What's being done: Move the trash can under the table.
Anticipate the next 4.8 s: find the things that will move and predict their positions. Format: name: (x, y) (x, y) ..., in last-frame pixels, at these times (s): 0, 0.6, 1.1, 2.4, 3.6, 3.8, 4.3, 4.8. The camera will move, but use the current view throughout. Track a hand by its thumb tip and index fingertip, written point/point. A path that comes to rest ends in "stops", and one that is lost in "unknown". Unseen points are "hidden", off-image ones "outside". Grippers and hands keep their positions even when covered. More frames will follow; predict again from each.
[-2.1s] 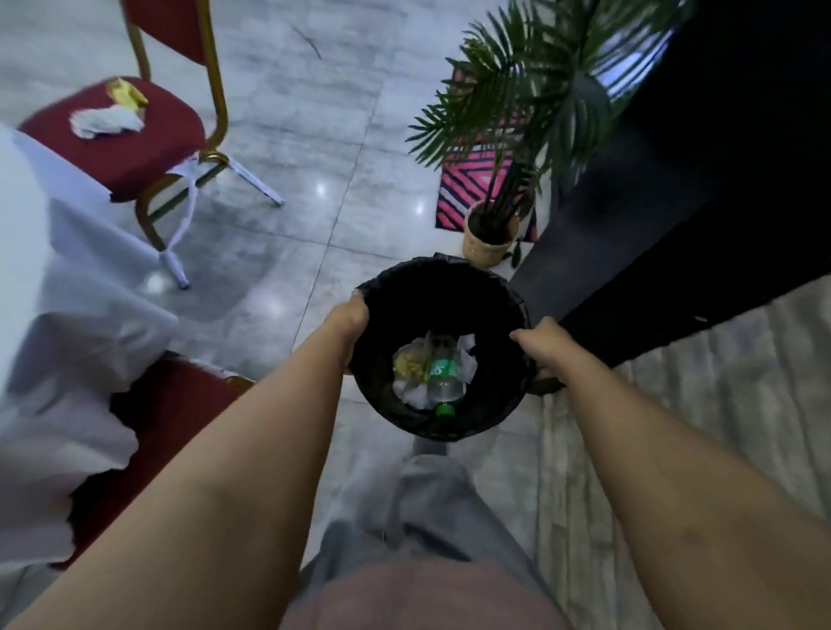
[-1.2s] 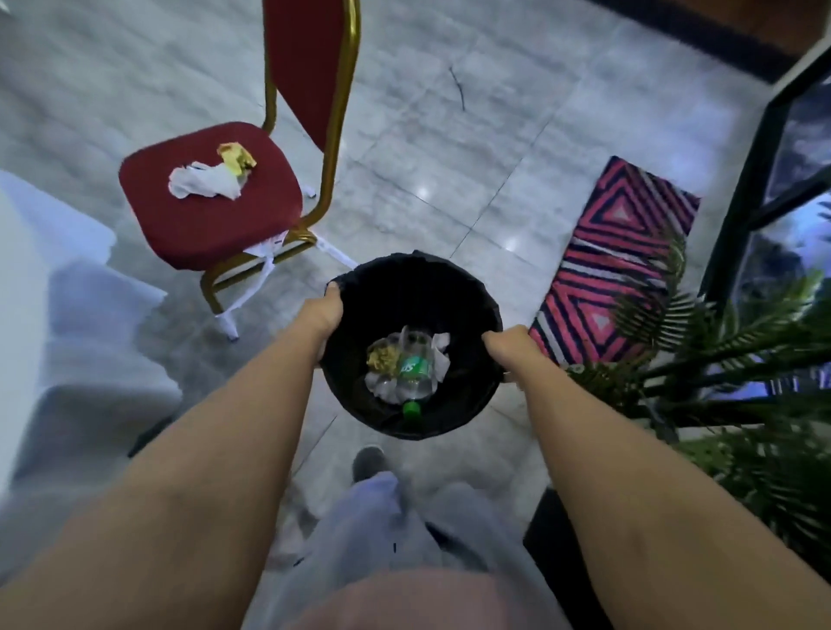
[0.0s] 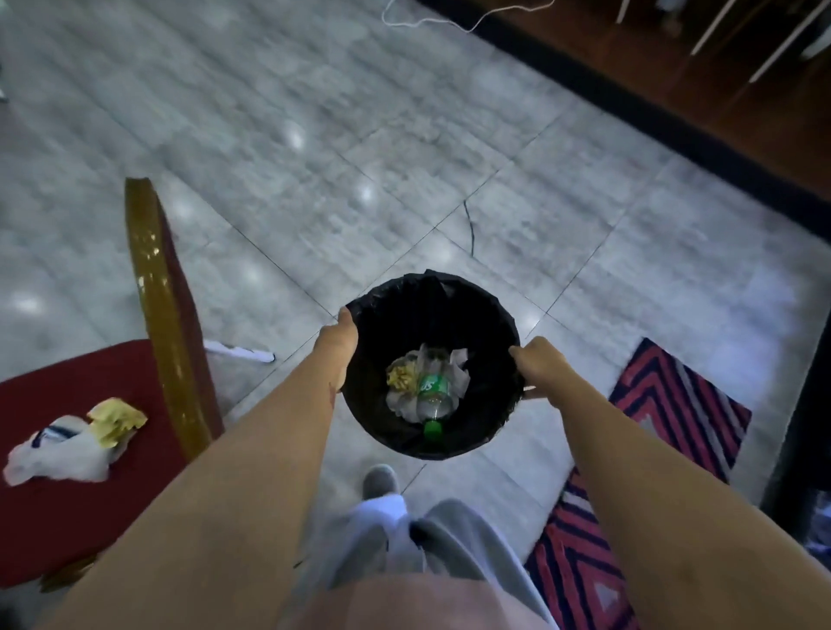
black-lined trash can: (432, 365) (378, 204) (264, 126) outside outside outside outside outside
left hand: (340, 299)/(339, 333) (287, 159)/(303, 201) (166, 99)/(208, 129) outside outside outside outside outside
right hand: (512, 349)/(512, 362) (429, 161)/(432, 175) (299, 78)/(304, 93) outside outside outside outside outside

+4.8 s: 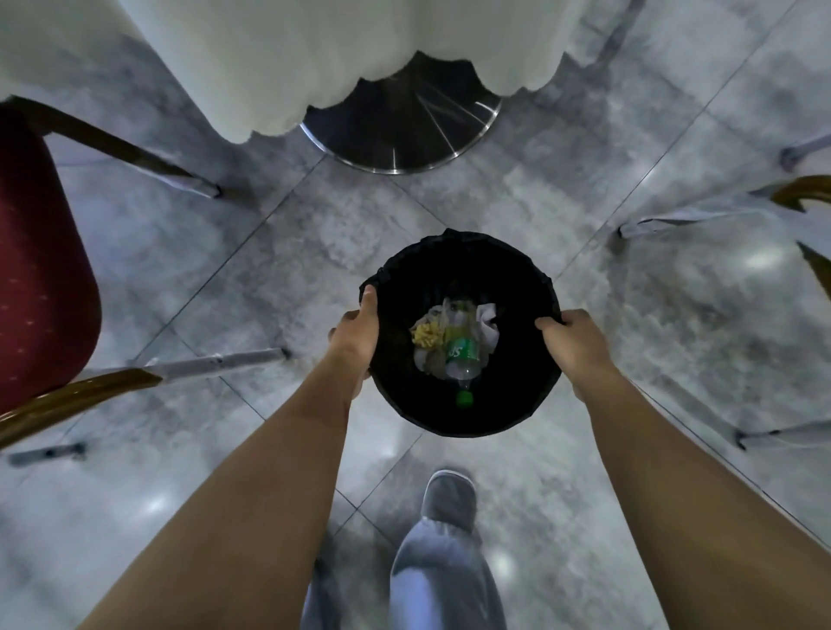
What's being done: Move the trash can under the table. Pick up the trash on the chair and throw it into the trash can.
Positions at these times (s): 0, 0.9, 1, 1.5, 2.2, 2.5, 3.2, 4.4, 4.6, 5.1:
crumpled white and yellow tissues with wrapper: outside outside outside outside outside outside (74, 246) (468, 331) (449, 315) (449, 315)
left hand: (366, 281)/(370, 315) (310, 327)/(282, 313) (255, 334)/(228, 317) outside outside outside outside (439, 298)/(429, 310) (440, 293)/(427, 311) (584, 239)/(533, 243)
right hand: (537, 318)/(544, 329) (460, 347)/(497, 316) (410, 357)/(445, 321) outside/(25, 263) outside outside outside (486, 324)/(495, 328) (496, 328)/(513, 331) (723, 300)/(726, 303)

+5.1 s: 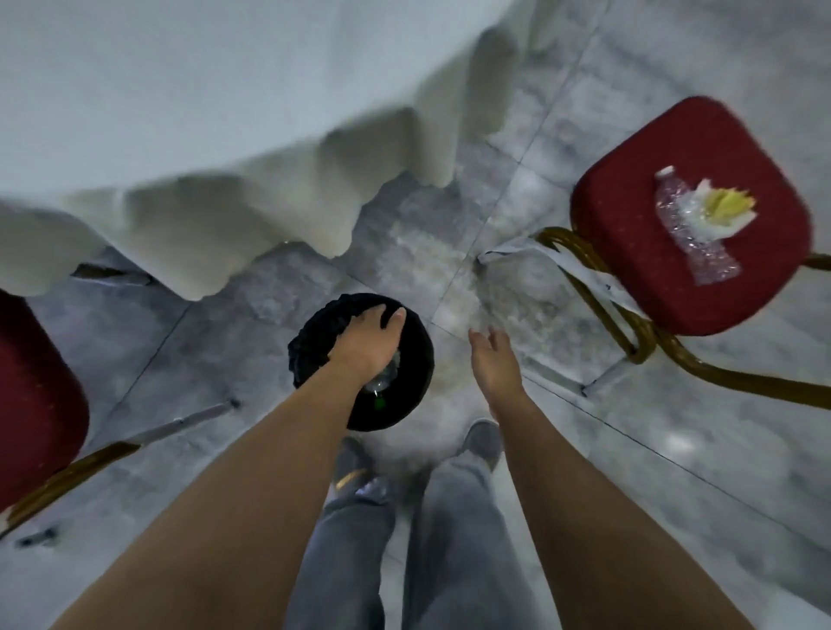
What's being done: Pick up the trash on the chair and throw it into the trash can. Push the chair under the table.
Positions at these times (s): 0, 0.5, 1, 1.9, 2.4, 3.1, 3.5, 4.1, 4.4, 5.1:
clear plastic bottle: (693, 229) (693, 229) (696, 228) (654, 241) (572, 259) (369, 359) (365, 380) (365, 364) stops
crumpled yellow and white tissues: (722, 208) (722, 208) (733, 204) (676, 233) (598, 251) (398, 354) (392, 356) (384, 332) stops
left hand: (399, 308)/(384, 307) (611, 252)/(573, 232) (714, 211)/(652, 222) (691, 210)/(656, 220) (609, 229)/(572, 234) (366, 342)/(352, 351) (350, 360)/(324, 357) (337, 378)/(324, 373) (297, 432)/(273, 407) outside
right hand: (475, 326)/(491, 322) (665, 280)/(703, 266) (746, 206)/(783, 189) (703, 221)/(708, 213) (620, 240)/(625, 229) (384, 348)/(391, 336) (366, 357)/(376, 339) (386, 377)/(399, 352) (372, 421)/(390, 375) outside

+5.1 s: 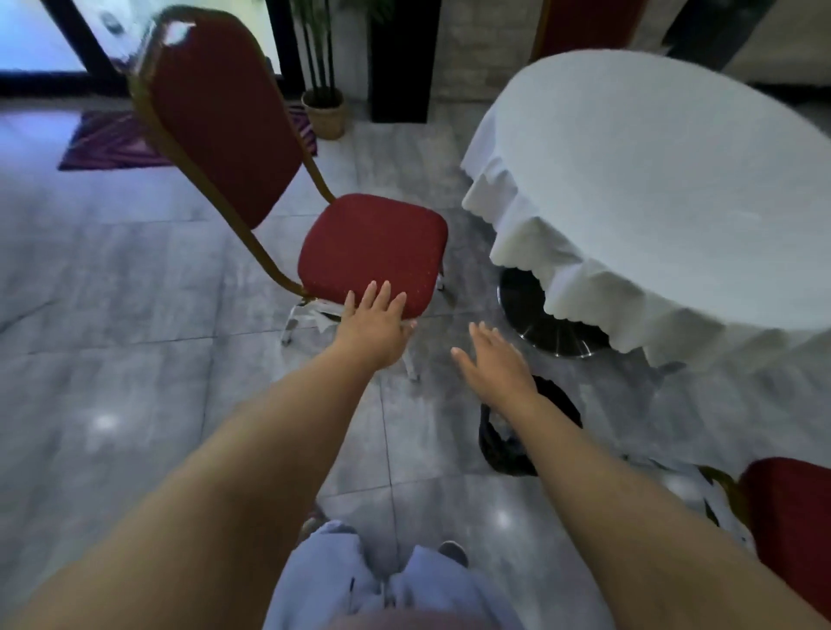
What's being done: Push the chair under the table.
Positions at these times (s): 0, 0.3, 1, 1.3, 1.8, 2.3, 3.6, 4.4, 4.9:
red chair with gold frame: (331, 234) (331, 234) (331, 234) (331, 234) (331, 234) (363, 249) (354, 263) (348, 261) (380, 262)
left hand: (405, 313)/(393, 285) (270, 242)/(261, 211) (152, 113)/(145, 90) (127, 45)/(124, 24) outside outside/(215, 2) (130, 61)/(162, 69) (125, 63)/(161, 56) (197, 49)/(232, 43)
right hand: (451, 343)/(469, 317) (343, 284)/(368, 260) (210, 161)/(238, 147) (161, 96)/(193, 85) (114, 34)/(150, 19) (135, 46)/(154, 16) (103, 127)/(142, 105) (111, 98)/(169, 104) (184, 81)/(238, 97)

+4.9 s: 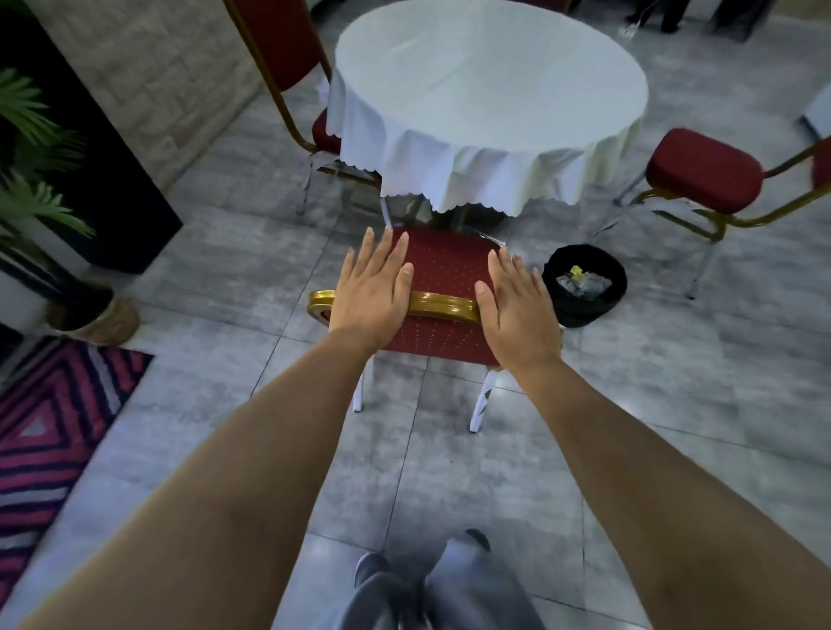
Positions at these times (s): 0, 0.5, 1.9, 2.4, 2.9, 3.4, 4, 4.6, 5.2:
red chair with gold frame: (435, 312) (440, 276) (449, 246) (456, 248) (399, 273) stops
left hand: (405, 263)/(401, 231) (419, 189)/(417, 167) (431, 125)/(431, 109) (442, 131)/(444, 120) (554, 146)/(544, 136) (719, 190)/(705, 179) outside/(820, 159) outside outside
right hand: (483, 283)/(496, 251) (489, 204)/(501, 185) (491, 136)/(501, 127) (507, 152)/(523, 143) (599, 187)/(617, 178) (781, 221)/(805, 218) outside outside outside

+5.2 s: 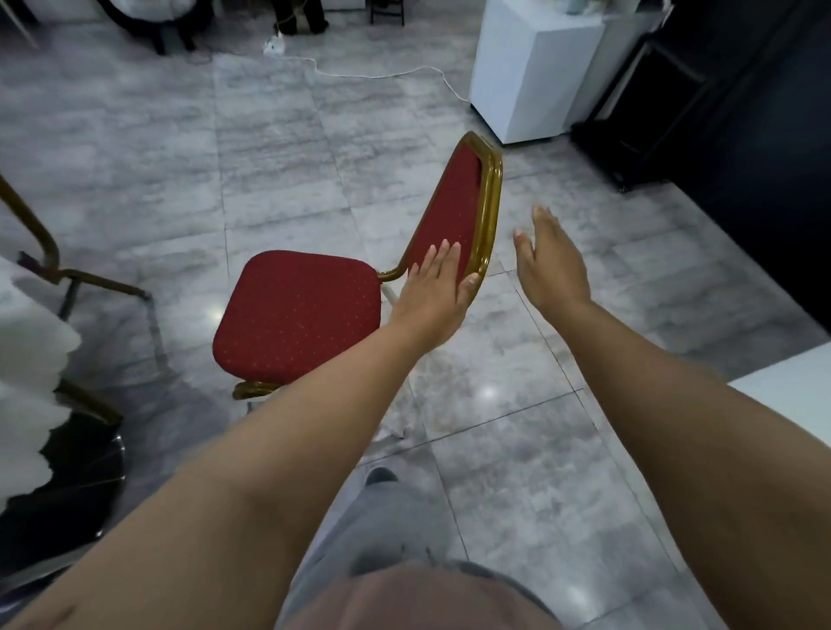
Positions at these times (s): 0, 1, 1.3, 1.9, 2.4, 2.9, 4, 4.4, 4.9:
red chair with gold frame: (357, 305) (347, 305) (345, 307) (344, 307) (335, 312) (327, 308) (302, 314) (266, 323) (206, 346)
left hand: (474, 275)/(454, 244) (502, 204)/(487, 168) (501, 203)/(485, 169) (503, 185)/(483, 154) (501, 163)/(477, 137) (495, 144)/(465, 124) (444, 140)/(400, 150) (375, 168)/(334, 181) (270, 201)/(225, 218)
right hand: (521, 229)/(540, 205) (471, 131)/(464, 124) (466, 136)/(460, 132) (455, 124)/(445, 125) (440, 117)/(427, 126) (420, 106)/(408, 102) (386, 104)/(357, 104) (331, 119)/(300, 128) (223, 141)/(195, 148)

